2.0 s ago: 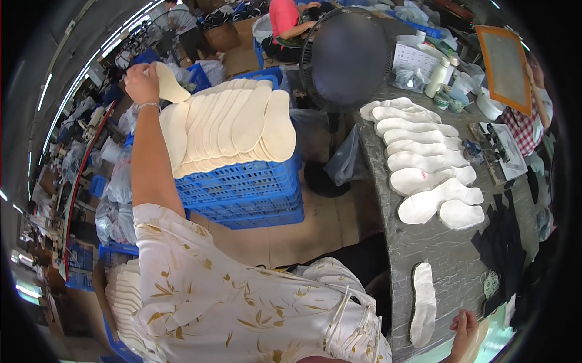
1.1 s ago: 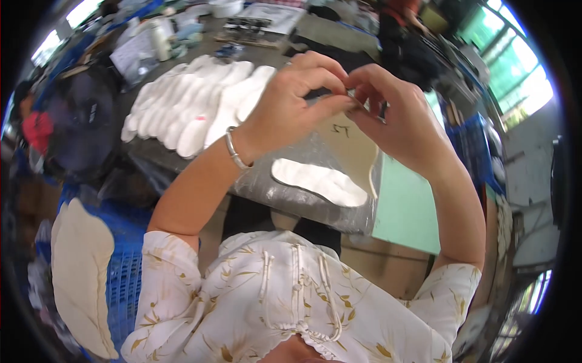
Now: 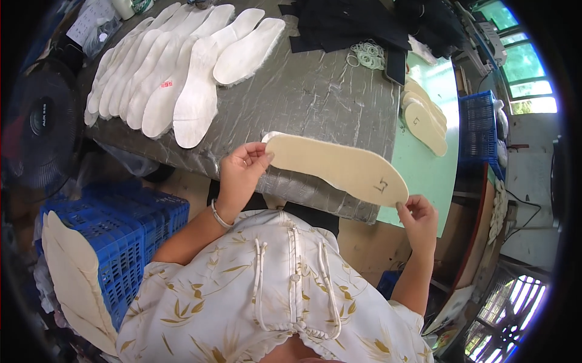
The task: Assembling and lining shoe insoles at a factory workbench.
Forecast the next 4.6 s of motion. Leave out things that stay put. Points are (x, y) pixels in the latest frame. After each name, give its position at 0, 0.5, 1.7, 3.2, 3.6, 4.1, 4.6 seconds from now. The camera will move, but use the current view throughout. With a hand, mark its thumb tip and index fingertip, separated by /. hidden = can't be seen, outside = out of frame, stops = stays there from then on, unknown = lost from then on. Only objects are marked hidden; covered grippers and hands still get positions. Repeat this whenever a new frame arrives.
beige foam insole with handwritten mark: (336, 166) (326, 169) (326, 169) (317, 176) (314, 178) (313, 177) (317, 175)
left hand: (272, 157)/(266, 143) (267, 159)/(252, 138) (269, 161)/(264, 144) (255, 164)/(253, 162) (251, 165)/(248, 165) (251, 163)/(248, 163) (289, 184)/(299, 145)
right hand: (399, 204)/(402, 205) (393, 202)/(392, 208) (395, 202)/(393, 202) (382, 201)/(379, 201) stops

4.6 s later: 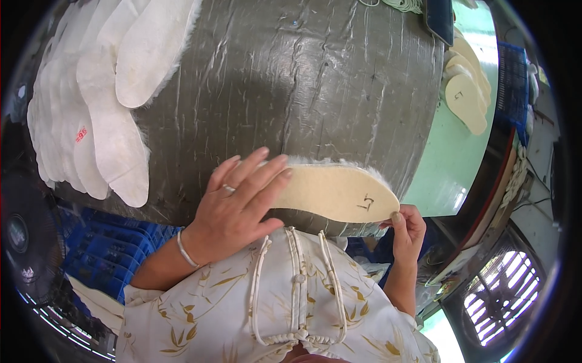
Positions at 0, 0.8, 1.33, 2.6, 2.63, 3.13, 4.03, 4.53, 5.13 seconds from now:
beige foam insole with handwritten mark: (311, 190) (312, 190) (318, 190) (321, 188) (324, 189) (347, 240) outside outside outside
white fur insole lining: (307, 162) (307, 162) (307, 162) (307, 162) (307, 162) (335, 204) (347, 247) (335, 237) (345, 237)
left hand: (272, 217)/(277, 172) (273, 213)/(290, 174) (264, 211)/(279, 172) (358, 215)/(372, 199) (361, 215)/(373, 198) (365, 234)/(369, 226) outside/(382, 347) outside/(370, 350) outside
right hand: (394, 214)/(390, 210) (381, 219)/(380, 211) (375, 212)/(372, 210) (384, 196)/(370, 199) (386, 197)/(372, 199) (405, 222)/(410, 217) outside (408, 360)/outside outside

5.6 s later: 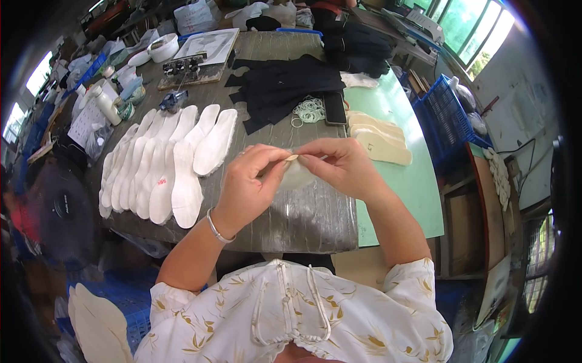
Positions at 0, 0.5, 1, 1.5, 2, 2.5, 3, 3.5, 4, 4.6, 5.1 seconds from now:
beige foam insole with handwritten mark: (290, 158) (294, 169) (307, 183) (316, 190) (302, 201) (308, 203) (288, 199) (285, 200) (290, 201) (280, 200) (289, 203)
white fur insole lining: (294, 177) (303, 184) (308, 196) (315, 204) (299, 211) (307, 216) (286, 208) (284, 209) (301, 216) (280, 209) (290, 212)
left hand: (283, 166)/(286, 155) (289, 183)/(290, 164) (313, 193)/(314, 179) (309, 194)/(313, 190) (305, 216)/(305, 198) (302, 209)/(301, 206) (307, 212)/(307, 208) (307, 210)/(306, 207) (299, 209)/(304, 200) (301, 210)/(304, 201) (275, 203)/(281, 199)
right hand: (304, 160)/(297, 155) (335, 176)/(330, 171) (343, 193)/(338, 188) (344, 199)/(336, 193) (332, 208)/(330, 204) (334, 213)/(332, 209) (321, 215)/(320, 207) (320, 213)/(321, 208) (317, 213)/(318, 207) (312, 211)/(312, 206) (305, 214)/(306, 206)

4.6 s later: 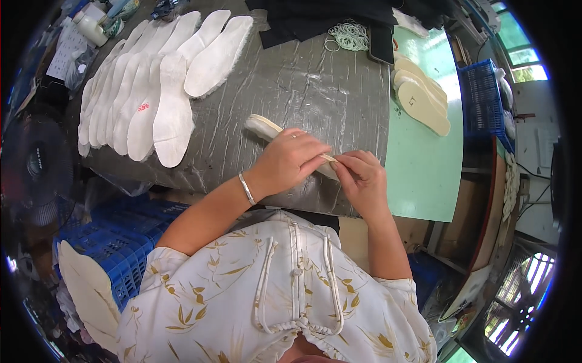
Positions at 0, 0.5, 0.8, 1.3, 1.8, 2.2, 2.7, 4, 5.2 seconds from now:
beige foam insole with handwritten mark: (296, 142) (307, 148) (307, 145) (316, 123) (309, 126) (310, 122) (308, 122) (284, 147) (292, 141)
white fur insole lining: (293, 151) (305, 157) (304, 155) (329, 121) (319, 126) (332, 105) (327, 120) (290, 155) (285, 155)
left hand: (322, 161)/(327, 151) (289, 145)/(297, 140) (288, 146)/(293, 136) (280, 111)/(319, 110) (308, 124)/(321, 109) (322, 136)/(311, 102) (321, 124)/(318, 104) (299, 116)/(311, 125) (273, 144)/(282, 143)
right hand: (335, 165)/(336, 159) (326, 168)/(329, 157) (326, 164)/(330, 152) (346, 140)/(329, 133) (325, 144)/(310, 144) (334, 129)/(328, 117) (338, 128)/(335, 109) (313, 151)/(305, 130) (299, 161)/(298, 151)

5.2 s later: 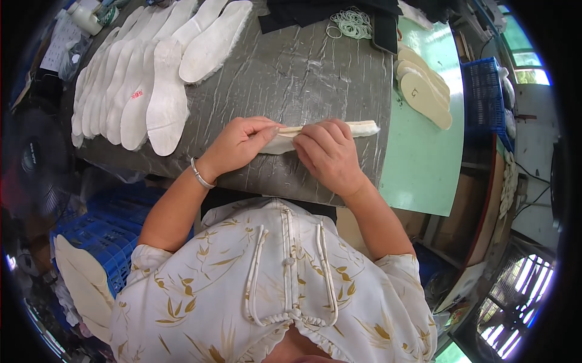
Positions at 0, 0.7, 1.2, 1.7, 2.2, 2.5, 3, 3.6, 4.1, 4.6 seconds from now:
beige foam insole with handwritten mark: (293, 130) (295, 132) (297, 133) (299, 142) (295, 147) (300, 151) (302, 154) (299, 160) (306, 163) (291, 160)
white fur insole lining: (286, 143) (289, 145) (292, 158) (297, 159) (295, 169) (297, 165) (298, 167) (298, 167) (305, 170) (290, 167)
left hand: (273, 132)/(282, 132) (280, 133)/(285, 131) (285, 136)/(293, 131) (279, 158)/(295, 137) (287, 156)/(292, 145) (275, 153)/(280, 148) (277, 155)/(282, 150) (295, 167)/(298, 147) (291, 163)/(296, 158) (261, 165)/(270, 146)
right hand: (300, 150)/(299, 140) (307, 152)/(303, 143) (311, 150)/(305, 139) (313, 160)/(308, 145) (303, 156)/(305, 151) (315, 162)/(318, 151) (313, 167)/(316, 160) (307, 166)/(308, 155) (316, 172)/(317, 162) (328, 172)/(327, 166)

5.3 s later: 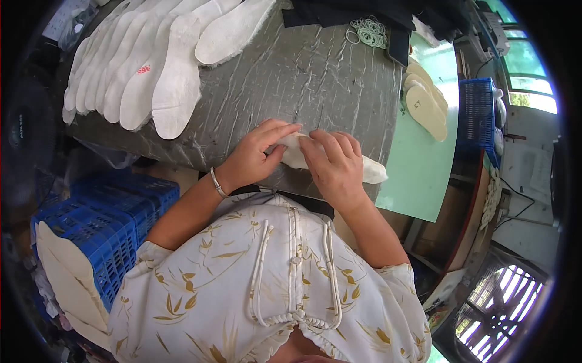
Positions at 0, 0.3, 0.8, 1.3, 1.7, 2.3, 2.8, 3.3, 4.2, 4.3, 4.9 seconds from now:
beige foam insole with handwritten mark: (302, 135) (301, 134) (305, 144) (306, 142) (308, 140) (304, 145) (298, 149) hidden hidden hidden (311, 121)
white fur insole lining: (297, 155) (299, 154) (299, 166) (302, 164) (304, 164) (301, 173) (302, 174) (312, 146) (320, 112) (317, 115) (304, 130)
left hand: (279, 148)/(299, 126) (279, 143)/(300, 123) (295, 146)/(295, 146) (301, 142)/(300, 141) (301, 141)/(302, 139) (297, 156)/(299, 148) (288, 154)/(291, 149) (295, 111)/(293, 117) (322, 115)/(320, 105) (317, 118)/(316, 109) (302, 136)/(302, 123)
right hand: (310, 153)/(305, 142) (311, 156)/(305, 145) (311, 168)/(308, 152) (310, 154)/(311, 151) (315, 153)/(313, 145) (311, 155)/(312, 148) (308, 153)/(316, 134) (316, 111)/(314, 117) (350, 99)/(344, 88) (347, 104)/(341, 92) (330, 140)/(325, 124)

